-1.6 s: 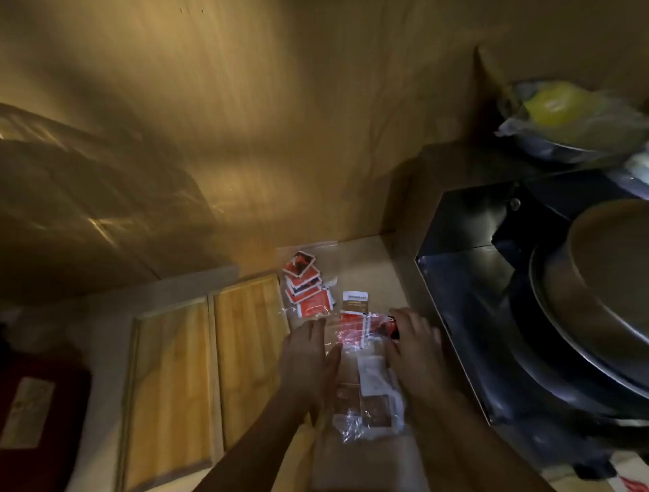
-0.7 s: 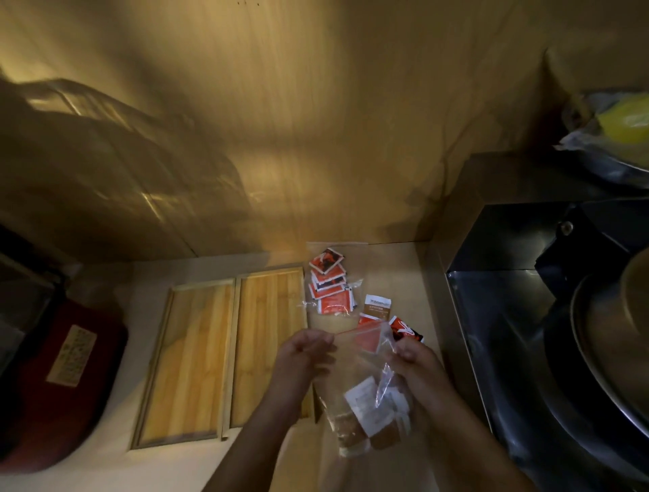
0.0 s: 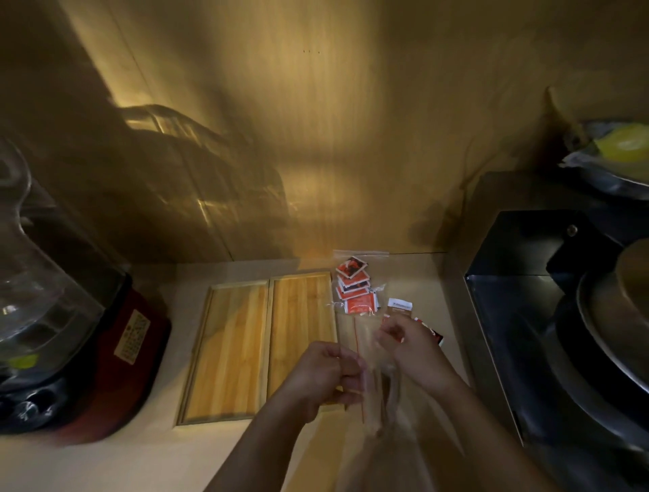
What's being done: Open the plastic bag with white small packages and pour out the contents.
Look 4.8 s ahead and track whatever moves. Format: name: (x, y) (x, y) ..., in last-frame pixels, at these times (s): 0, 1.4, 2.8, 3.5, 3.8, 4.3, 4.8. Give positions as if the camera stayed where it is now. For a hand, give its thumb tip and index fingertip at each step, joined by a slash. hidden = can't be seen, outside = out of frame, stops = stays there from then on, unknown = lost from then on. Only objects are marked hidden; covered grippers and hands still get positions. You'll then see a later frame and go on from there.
clear zip bag for white packets: (375, 380) (340, 432) (340, 438) (330, 422) (328, 422) (329, 414) (329, 412)
bunch of white and brown packets: (381, 401) hidden (333, 449) (332, 440) (326, 441) (327, 438) (330, 436)
left hand: (363, 363)/(372, 367) (336, 380)/(337, 389) (331, 380)/(333, 399) (315, 368)/(302, 387) (326, 384)/(316, 408) (319, 372)/(317, 403) (328, 397)/(319, 421)
right hand: (372, 331)/(376, 335) (333, 398)/(337, 400) (331, 389)/(328, 398) (335, 368)/(339, 378) (333, 374)/(330, 382) (331, 384)/(336, 391) (335, 376)/(334, 384)

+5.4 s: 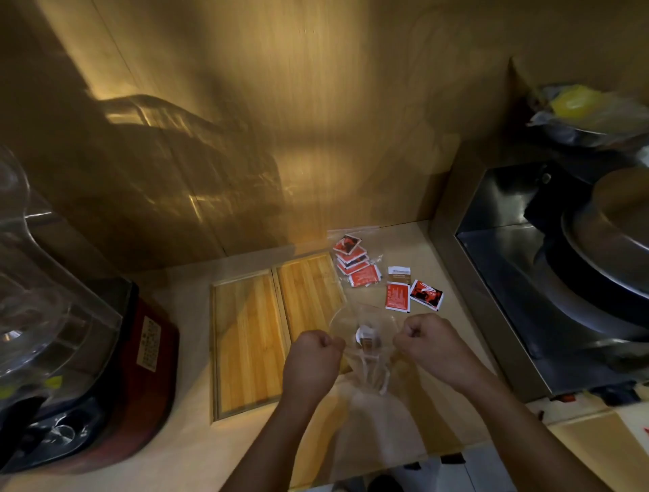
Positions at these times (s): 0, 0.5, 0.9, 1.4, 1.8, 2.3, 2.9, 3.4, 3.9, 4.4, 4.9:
clear zip bag for white packets: (367, 345) (368, 325) (360, 330) (347, 302) (333, 309) (322, 332) (316, 335) (318, 340) (312, 308) (319, 332) (311, 318)
bunch of white and brown packets: (368, 343) (372, 339) (351, 354) (329, 339) (335, 351) (333, 369) (328, 363) (327, 363) (317, 322) (315, 322) (308, 297)
left hand: (340, 337)/(338, 356) (373, 339)/(378, 335) (346, 312)/(351, 320) (297, 272)/(313, 275) (278, 261)/(291, 262) (266, 303)/(274, 301) (270, 354)/(271, 352) (305, 386)/(316, 392) (286, 328)/(292, 337) (304, 366)/(311, 378) (289, 335)/(293, 334)
right hand: (393, 336)/(409, 348) (380, 320)/(393, 336) (394, 346)/(385, 331) (367, 356)/(356, 321) (374, 346)/(374, 341) (370, 370)/(371, 372) (361, 363)/(360, 362) (358, 368)/(357, 371) (351, 329)/(349, 328) (355, 349)/(366, 356) (341, 323)/(344, 322)

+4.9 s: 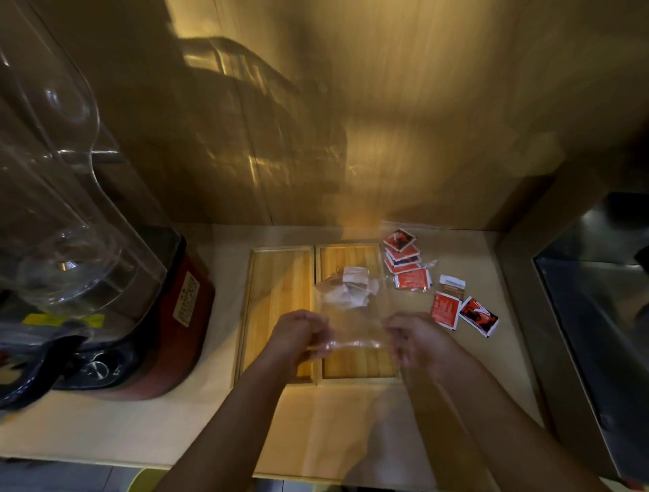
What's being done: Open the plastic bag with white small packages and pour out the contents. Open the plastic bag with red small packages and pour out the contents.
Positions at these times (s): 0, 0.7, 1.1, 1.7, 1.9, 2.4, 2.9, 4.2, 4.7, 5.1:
clear zip bag for white packets: (351, 314) (356, 323) (379, 385) (403, 404) (421, 387) (461, 389) (456, 357) stops
clear zip bag for red packets: (408, 257) (408, 257) (408, 257) (408, 257) (408, 257) (408, 257) (408, 257) (430, 219) (403, 257) (351, 296)
bunch of white and brown packets: (348, 287) (351, 283) (362, 294) stops
bunch of red packets: (406, 260) (406, 260) (406, 260) (406, 260) (406, 260) (406, 260) (406, 260) (429, 227) (406, 282) (352, 319)
left hand: (324, 326)/(328, 326) (330, 301)/(335, 308) (347, 381)/(349, 372) (372, 386)/(374, 386) (390, 362)/(386, 370) (432, 378)/(425, 383) (425, 295)/(425, 306) (404, 203)/(393, 202) (366, 241)/(371, 239) (326, 283)/(330, 290)
right hand: (381, 327)/(386, 329) (383, 303)/(377, 304) (406, 372)/(412, 377) (436, 388)/(448, 395) (451, 361)/(466, 378) (499, 394)/(495, 400) (478, 309)/(473, 316) (447, 216)/(447, 212) (416, 250)/(424, 250) (357, 280)/(362, 283)

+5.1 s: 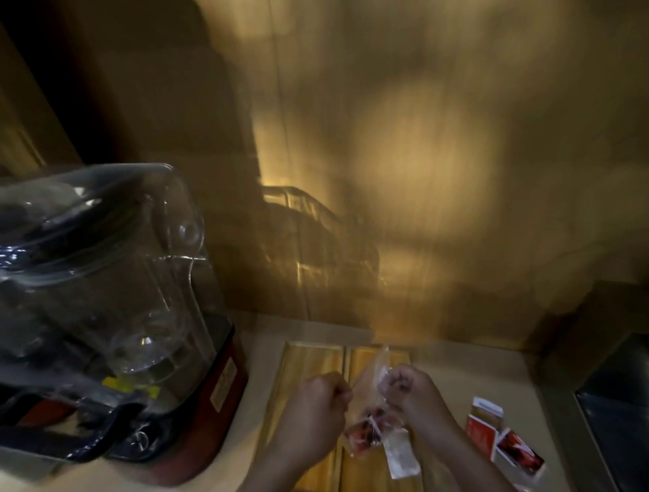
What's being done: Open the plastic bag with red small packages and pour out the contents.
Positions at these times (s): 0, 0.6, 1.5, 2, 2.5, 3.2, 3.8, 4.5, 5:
clear zip bag for red packets: (370, 404) (348, 437) (347, 439) (344, 436) (344, 438) (343, 439) (345, 434) (344, 435) (347, 444)
bunch of red packets: (369, 429) (348, 452) (350, 467) (346, 465) (346, 465) (343, 463) (344, 454) stops
left hand: (347, 387)/(350, 394) (329, 425)/(331, 427) (357, 451)/(348, 451) (348, 442)/(342, 443) (355, 452)/(346, 447) (341, 429)/(342, 441) (333, 412)/(326, 442) (327, 435)/(328, 459) (345, 417)/(338, 431)
right hand: (379, 388)/(382, 392) (352, 414)/(350, 424) (350, 434)/(341, 449) (346, 431)/(345, 444) (349, 436)/(343, 447) (344, 437)/(346, 451) (355, 424)/(364, 439) (364, 431)/(373, 459) (342, 420)/(354, 437)

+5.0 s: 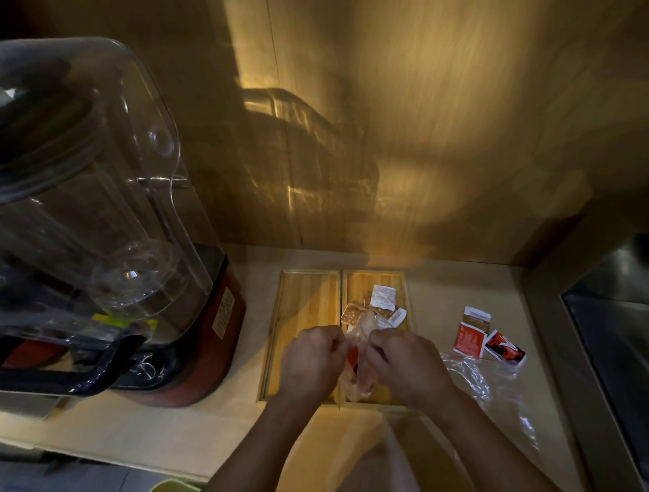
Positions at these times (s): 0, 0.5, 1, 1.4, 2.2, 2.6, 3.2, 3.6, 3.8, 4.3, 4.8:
clear zip bag for red packets: (360, 355) (362, 345) (359, 330) (365, 333) (310, 344) (318, 347) (317, 350) (306, 342) (305, 341) (311, 367) (299, 323)
bunch of red packets: (357, 365) (359, 352) (363, 357) (342, 358) (317, 385) (318, 380) (320, 378) (305, 338) (303, 324) (307, 331) (303, 317)
left hand: (356, 333)/(349, 345) (344, 316)/(320, 311) (358, 338)/(355, 338) (349, 302)/(352, 307) (264, 299)/(274, 301) (282, 316)/(280, 319) (303, 401)/(303, 399) (272, 366)/(278, 365) (271, 362)/(274, 360) (298, 370)/(304, 376) (274, 310)/(280, 310)
right hand: (355, 335)/(365, 349) (383, 318)/(393, 344) (377, 304)/(381, 334) (390, 352)/(379, 329) (345, 386)/(352, 384) (343, 378)/(349, 383) (343, 378)/(344, 384) (331, 361)/(334, 368) (335, 357)/(339, 364) (328, 370)/(327, 379) (320, 312)/(323, 308)

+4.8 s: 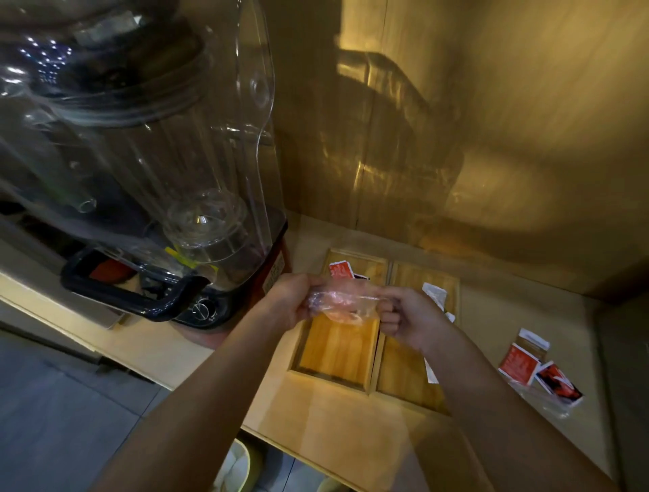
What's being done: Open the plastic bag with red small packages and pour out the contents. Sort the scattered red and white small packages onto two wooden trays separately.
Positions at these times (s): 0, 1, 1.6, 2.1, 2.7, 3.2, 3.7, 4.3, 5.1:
clear zip bag for red packets: (344, 302) (403, 351) (525, 429) (522, 446) (524, 450) (525, 435) stops
red sauce packet: (518, 364) (518, 364) (518, 364) (518, 364) (518, 364) (518, 364) (523, 365) (522, 348) (336, 317)
red and black sauce packet: (559, 384) (559, 384) (559, 384) (559, 384) (559, 384) (559, 384) (552, 378) (567, 352) (357, 333)
left hand: (324, 283)/(331, 285) (376, 366)/(378, 350) (481, 408)/(493, 417) (485, 434)/(501, 460) (502, 433)/(476, 420) (520, 356)/(497, 346) (526, 362)/(501, 340) (513, 338)/(512, 337) (329, 318)/(329, 318)
right hand: (371, 296)/(375, 294) (424, 377)/(426, 373) (565, 464)/(571, 467) outside (574, 460)/(578, 469) (590, 402)/(581, 403) (553, 382)/(564, 378) (562, 346)/(559, 352) (358, 331)/(370, 341)

